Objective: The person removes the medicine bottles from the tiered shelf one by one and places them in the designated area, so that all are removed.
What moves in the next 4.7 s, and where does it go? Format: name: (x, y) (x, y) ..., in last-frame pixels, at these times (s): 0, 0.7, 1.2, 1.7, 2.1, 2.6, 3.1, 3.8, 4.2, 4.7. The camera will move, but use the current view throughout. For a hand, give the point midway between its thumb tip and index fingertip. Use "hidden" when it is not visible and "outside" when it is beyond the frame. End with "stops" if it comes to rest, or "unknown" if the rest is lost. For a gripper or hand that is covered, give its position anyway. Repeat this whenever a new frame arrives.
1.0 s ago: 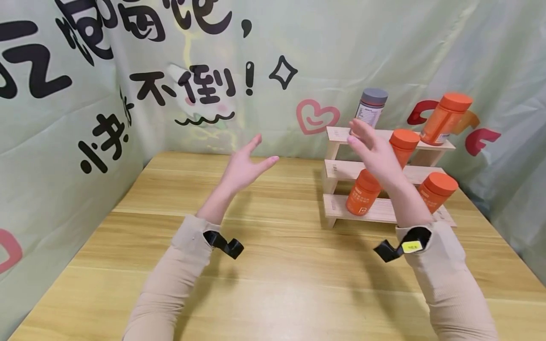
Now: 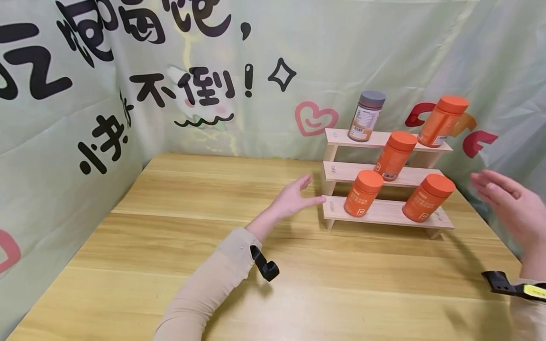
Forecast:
three-tier wooden shelf: (387, 176) (387, 175) (387, 176) (382, 175) (369, 176) (342, 175) (316, 174) (296, 173) stops
orange medicine bottle: (443, 121) (443, 121) (443, 122) (439, 123) (425, 122) (393, 120) (365, 119) (345, 118) stops
gray-capped medicine bottle: (366, 117) (366, 117) (366, 117) (362, 117) (348, 117) (319, 115) (292, 114) (271, 113) stops
orange medicine bottle: (395, 156) (395, 156) (395, 157) (391, 157) (376, 157) (347, 155) (319, 154) (297, 153) stops
orange medicine bottle: (363, 193) (363, 193) (363, 194) (359, 193) (343, 194) (314, 193) (286, 191) (265, 190) stops
orange medicine bottle: (427, 198) (427, 198) (428, 199) (423, 199) (409, 199) (378, 196) (350, 195) (329, 194) stops
left hand: (323, 186) (337, 209) (334, 205) (329, 206) (314, 206) (288, 205) (263, 203) (243, 203) stops
right hand: (486, 180) (449, 216) unknown

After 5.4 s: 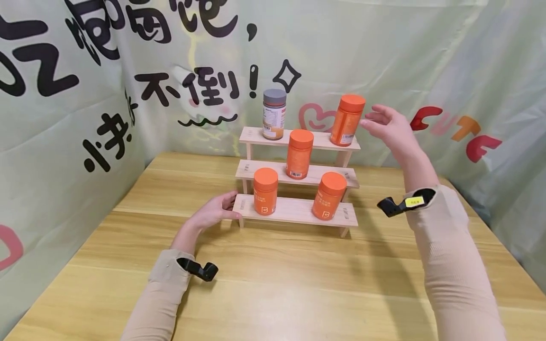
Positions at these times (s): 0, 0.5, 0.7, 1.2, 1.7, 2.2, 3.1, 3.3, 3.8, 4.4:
orange medicine bottle: (347, 120) (347, 120) (345, 120) (348, 121) (371, 121) (394, 137) (385, 176) (385, 181) stops
right hand: (372, 112) (352, 113) (350, 116) (353, 115) (376, 115) (400, 131) (393, 174) (391, 178) (388, 180) (395, 180)

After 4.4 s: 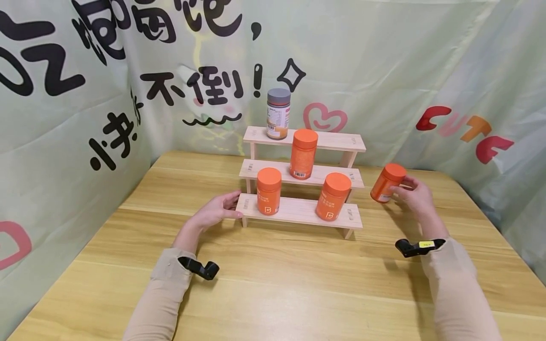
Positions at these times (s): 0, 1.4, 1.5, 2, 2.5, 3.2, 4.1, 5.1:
gray-capped medicine bottle: (278, 114) (278, 114) (278, 114) (278, 114) (278, 114) (278, 114) (279, 114) (313, 105)
right hand: (401, 181) (398, 122) (391, 117) (352, 96) (318, 91) (288, 97) (284, 103) (319, 94)

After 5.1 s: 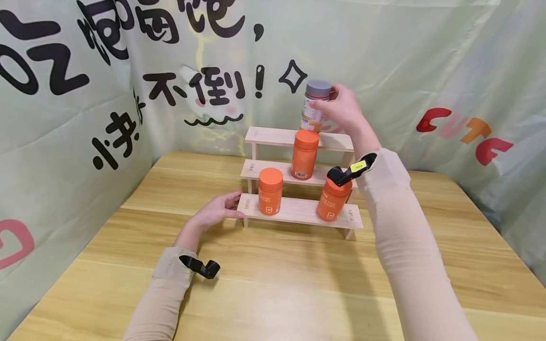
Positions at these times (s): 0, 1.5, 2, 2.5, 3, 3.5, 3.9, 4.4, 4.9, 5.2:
gray-capped medicine bottle: (315, 106) (424, 132) (437, 159) (434, 182) (423, 192) stops
right hand: (321, 95) (439, 121) (450, 151) (447, 175) (433, 185) (427, 185) (438, 187) (453, 182) (443, 165) (422, 155)

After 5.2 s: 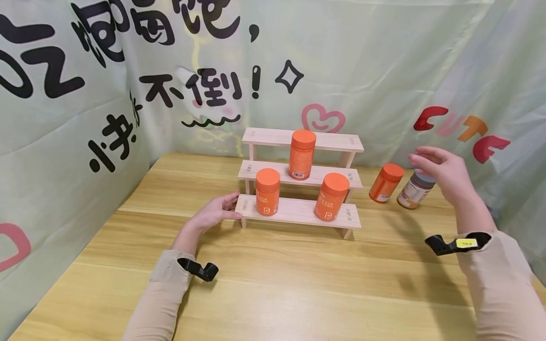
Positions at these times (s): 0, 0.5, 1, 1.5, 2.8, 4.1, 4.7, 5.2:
orange medicine bottle: (301, 155) (301, 155) (301, 155) (301, 155) (300, 156) (341, 153) (372, 155) (404, 165)
right hand: (419, 153) (379, 142) (347, 140) (324, 141) (305, 145) (348, 141) (383, 144) (416, 153)

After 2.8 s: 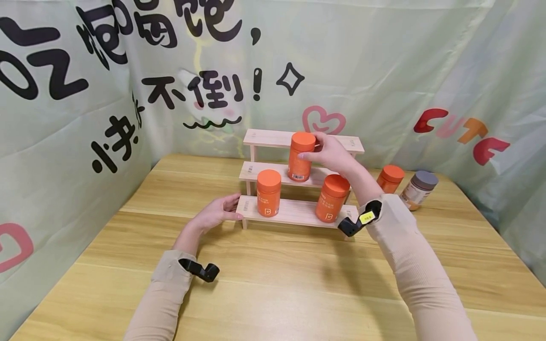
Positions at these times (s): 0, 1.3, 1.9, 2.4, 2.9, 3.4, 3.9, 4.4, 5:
orange medicine bottle: (301, 157) (341, 154) (373, 157) (404, 166) (419, 185) (419, 194) (410, 204) stops
right hand: (306, 147) (348, 143) (383, 145) (416, 155) (433, 174) (430, 188) (425, 195) stops

